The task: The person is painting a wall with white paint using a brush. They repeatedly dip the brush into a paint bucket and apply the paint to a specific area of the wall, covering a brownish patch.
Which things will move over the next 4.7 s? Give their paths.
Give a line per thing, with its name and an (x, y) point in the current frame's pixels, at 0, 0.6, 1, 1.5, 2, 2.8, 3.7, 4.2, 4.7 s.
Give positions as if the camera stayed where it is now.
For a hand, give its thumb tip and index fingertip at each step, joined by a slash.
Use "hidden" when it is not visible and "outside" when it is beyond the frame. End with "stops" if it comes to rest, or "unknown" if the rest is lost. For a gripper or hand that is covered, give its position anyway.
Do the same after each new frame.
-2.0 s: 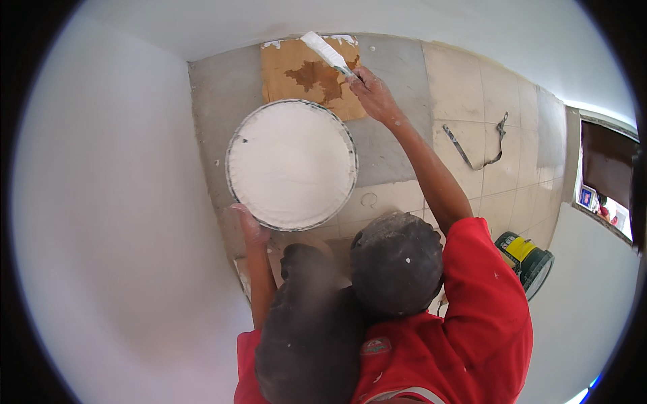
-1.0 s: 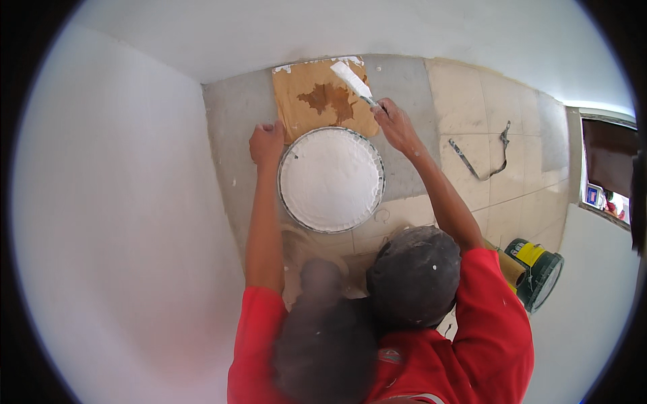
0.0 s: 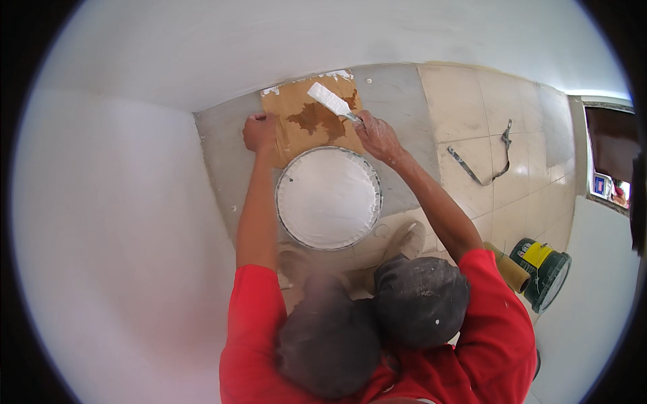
paint brush: (333, 102) (287, 103) (291, 97) (285, 99) (288, 98) (298, 95) (290, 99) (303, 91) (290, 99)
right hand: (355, 126)/(360, 124) (300, 120)/(308, 118) (299, 113)/(306, 117) (294, 116)/(301, 120) (292, 114)/(299, 118) (301, 112)/(307, 114) (295, 114)/(300, 118) (306, 112)/(307, 121) (296, 117)/(299, 122)

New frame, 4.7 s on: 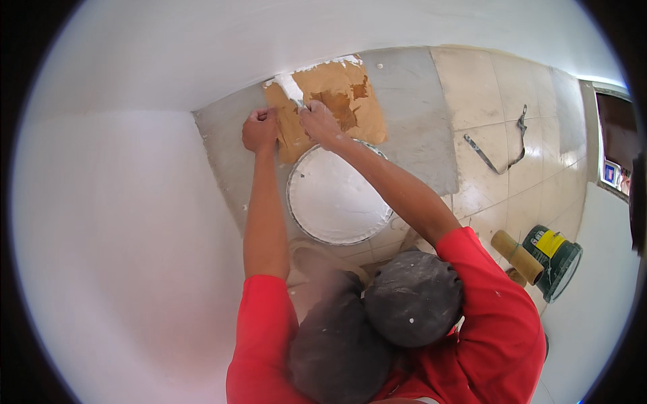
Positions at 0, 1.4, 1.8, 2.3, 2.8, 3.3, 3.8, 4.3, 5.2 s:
paint brush: (292, 90) (364, 82) (354, 70) (338, 70) (348, 71) (355, 71) (352, 73) (358, 69) (346, 72)
left hand: (272, 110)/(267, 115) (348, 93)/(341, 76) (345, 94)/(341, 78) (336, 95)/(334, 80) (324, 90)/(323, 78) (283, 108)/(284, 101) (268, 132)/(260, 131) (274, 132)/(268, 133) (276, 129)/(272, 132)
right hand: (301, 109)/(304, 114) (372, 104)/(373, 111) (358, 88)/(360, 94) (344, 91)/(346, 94) (350, 90)/(355, 94) (355, 90)/(355, 94) (347, 97)/(350, 99) (355, 90)/(355, 92) (346, 90)/(348, 95)

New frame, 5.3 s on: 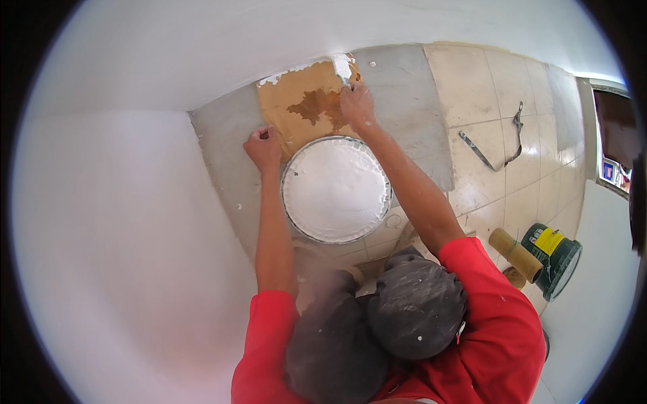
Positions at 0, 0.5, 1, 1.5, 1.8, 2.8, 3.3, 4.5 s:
paint brush: (344, 70) (275, 89) (286, 89) (292, 89) (287, 89) (278, 87) (340, 69) (268, 91)
right hand: (343, 88)/(344, 94) (284, 106)/(288, 110) (296, 105)/(302, 111) (300, 106)/(305, 115) (297, 109)/(303, 116) (283, 107)/(289, 110) (335, 90)/(333, 101) (273, 113)/(281, 116)

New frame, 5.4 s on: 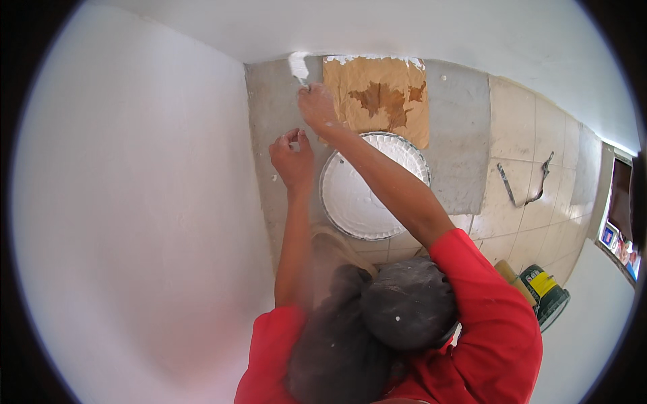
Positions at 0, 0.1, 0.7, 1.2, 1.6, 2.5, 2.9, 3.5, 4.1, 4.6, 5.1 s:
paint brush: (299, 69) (288, 69) (336, 75) (457, 102) (436, 102) (449, 106) (479, 115) (494, 120) (496, 121) (495, 120) (503, 119)
open bucket of white paint: (373, 187) (373, 187) (373, 187) (373, 187) (373, 187) (364, 182) (368, 184) (387, 186) (393, 182) stops
stained brown paper sheet: (376, 98) (376, 98) (376, 98) (376, 98) (376, 98) (388, 97) (412, 101) (421, 99) (426, 97) (426, 92) (436, 91)
left hand: (302, 135)/(298, 133) (301, 138)/(297, 137) (310, 134)/(303, 135) (320, 118)/(313, 120) (309, 156)/(303, 160) (304, 189)/(304, 191) (307, 192)/(307, 192) (325, 192)/(321, 195) (361, 106)/(346, 110) (371, 93)/(361, 95) (378, 96)/(368, 97)
right hand: (300, 89)/(304, 93) (290, 90)/(295, 93) (343, 98)/(346, 109) (438, 128)/(445, 131) (420, 133)/(431, 134) (434, 134)/(442, 135) (455, 140)/(463, 141) (467, 142)/(475, 143) (468, 139)/(475, 144) (470, 139)/(476, 144) (478, 137)/(484, 141)

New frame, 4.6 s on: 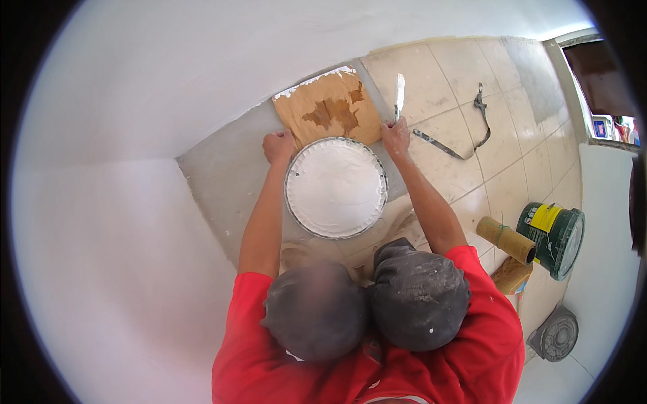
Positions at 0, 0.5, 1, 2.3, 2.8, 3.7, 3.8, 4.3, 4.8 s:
paint brush: (399, 97) (406, 92) (413, 93) (409, 72) (412, 87) (409, 86) (408, 86) (416, 97) (372, 163)
stained brown paper sheet: (327, 110) (333, 105) (338, 104) (338, 102) (333, 103) (334, 104) (334, 104) (340, 104) (340, 104)
left hand: (288, 132)/(285, 137) (292, 131)/(288, 135) (295, 129)/(290, 134) (363, 92)/(353, 81) (372, 92)/(359, 79) (372, 88)/(361, 78) (372, 88)/(360, 78) (296, 123)/(296, 119) (274, 234)/(273, 232)
right hand: (386, 125)/(395, 126) (391, 120)/(399, 120) (395, 119)/(403, 120) (385, 88)/(392, 91) (388, 104)/(396, 108) (385, 107)/(394, 110) (385, 107)/(395, 110) (407, 126)/(413, 126) (401, 163)/(401, 159)

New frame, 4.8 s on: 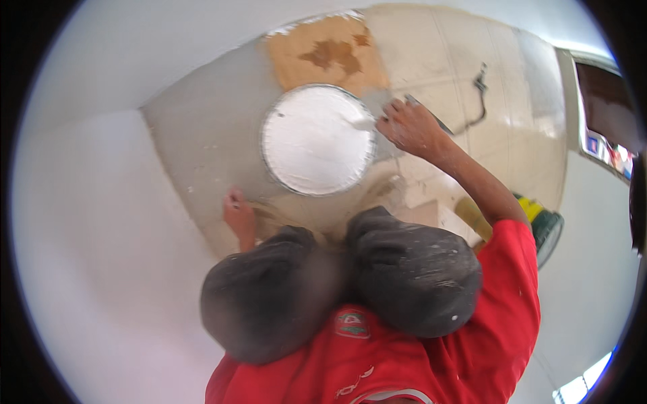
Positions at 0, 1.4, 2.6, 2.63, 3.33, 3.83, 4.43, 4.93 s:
paint brush: (362, 123) (370, 118) (346, 48) (341, 47) (321, 40) (331, 34) (333, 33) (318, 43)
stained brown paper sheet: (327, 54) (327, 54) (337, 52) (337, 52) (342, 47) stops
left hand: (242, 188)/(240, 185) (254, 188)/(249, 184) (281, 57)/(275, 66) (283, 53)/(276, 63) (292, 51)/(279, 57) stops
right hand: (396, 130)/(396, 125) (398, 119)/(404, 115) (366, 70)/(370, 72) (362, 66)/(365, 68) (337, 56)/(343, 58) (337, 49)/(343, 52) (335, 49)/(341, 55) (326, 62)/(331, 66)

